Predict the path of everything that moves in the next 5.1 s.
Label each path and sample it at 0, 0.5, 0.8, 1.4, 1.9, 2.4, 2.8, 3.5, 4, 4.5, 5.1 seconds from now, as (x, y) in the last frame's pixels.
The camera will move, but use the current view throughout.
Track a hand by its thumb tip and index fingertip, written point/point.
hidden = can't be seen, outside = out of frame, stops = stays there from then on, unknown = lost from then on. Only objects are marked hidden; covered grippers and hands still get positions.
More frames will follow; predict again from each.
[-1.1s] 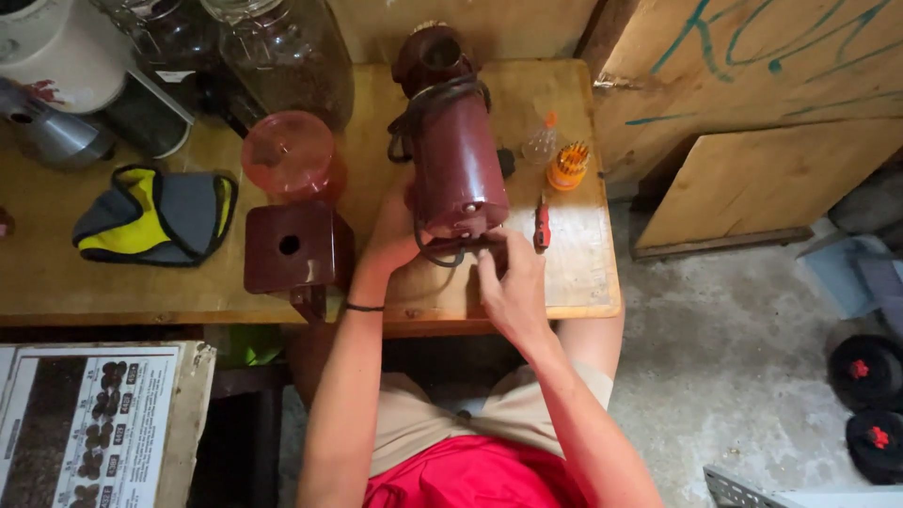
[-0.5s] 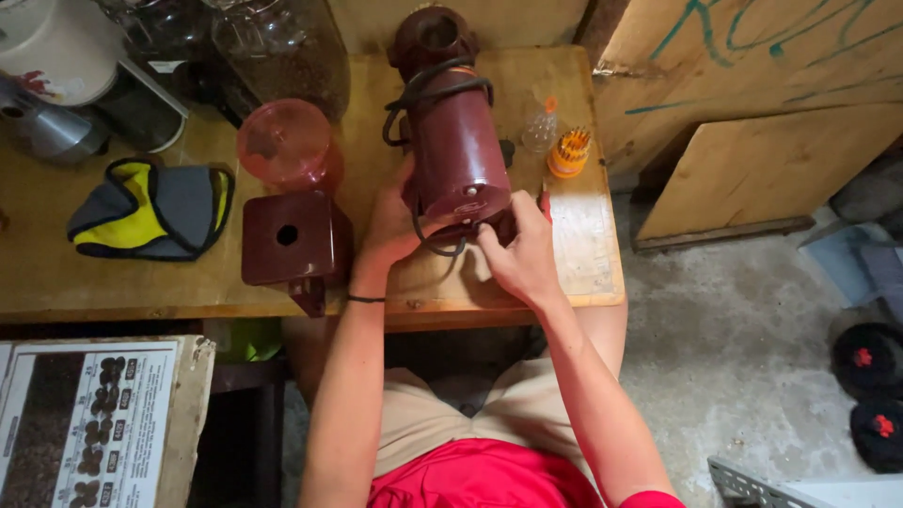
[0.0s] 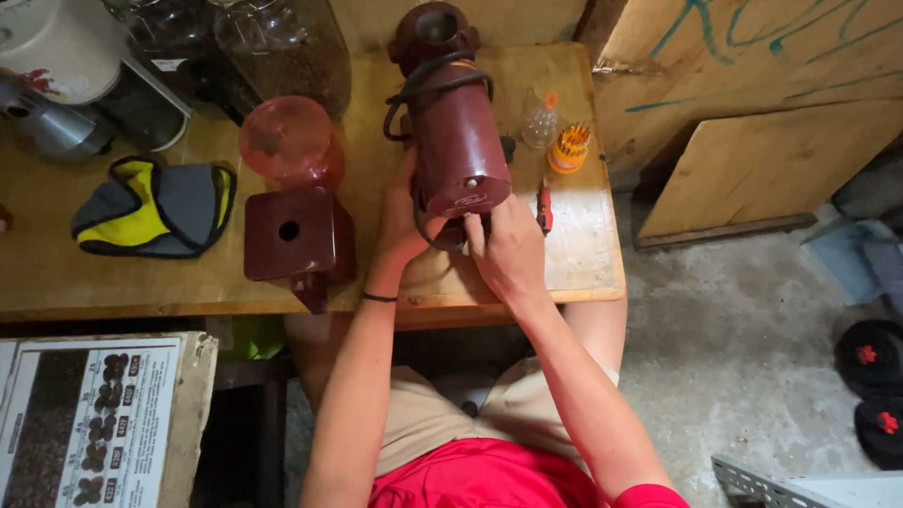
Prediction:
maroon electric coffee grinder: (453, 133) (454, 135) (454, 135) (457, 132) (456, 133) (457, 134) (456, 134) (453, 135) (457, 132) (446, 142) (419, 139)
left hand: (468, 197)/(443, 148) (465, 192)/(444, 149) (435, 206)/(433, 162) (481, 219)/(486, 179) (471, 217)/(455, 170) (470, 217)/(455, 170) (457, 227)/(417, 181) (463, 226)/(416, 189) (480, 164)/(443, 126) (481, 125)/(441, 114) (410, 58)/(392, 85)
right hand: (471, 209)/(485, 210) (470, 215)/(482, 222) (466, 227)/(481, 227) (475, 215)/(480, 219) (477, 211)/(467, 231) (478, 210)/(474, 224) (475, 214)/(493, 221) (479, 215)/(482, 229) (508, 236)/(512, 208) (517, 243)/(532, 201) (522, 249)/(561, 187)

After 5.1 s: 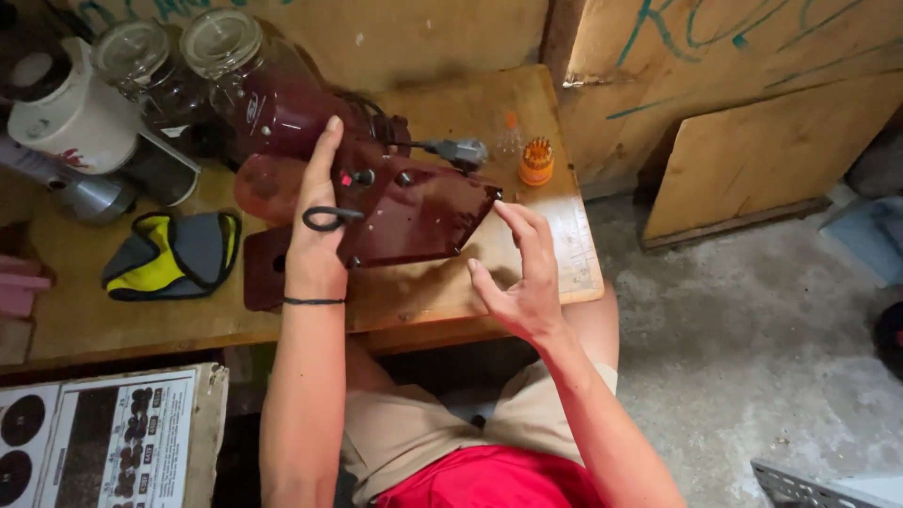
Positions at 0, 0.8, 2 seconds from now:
maroon electric coffee grinder: (367, 172) (380, 185) (389, 160)
left hand: (339, 108)/(344, 129) (374, 124)/(389, 137) (405, 168)/(380, 141)
right hand: (474, 260)/(497, 200) (477, 258)/(489, 249) (443, 256)/(439, 238)

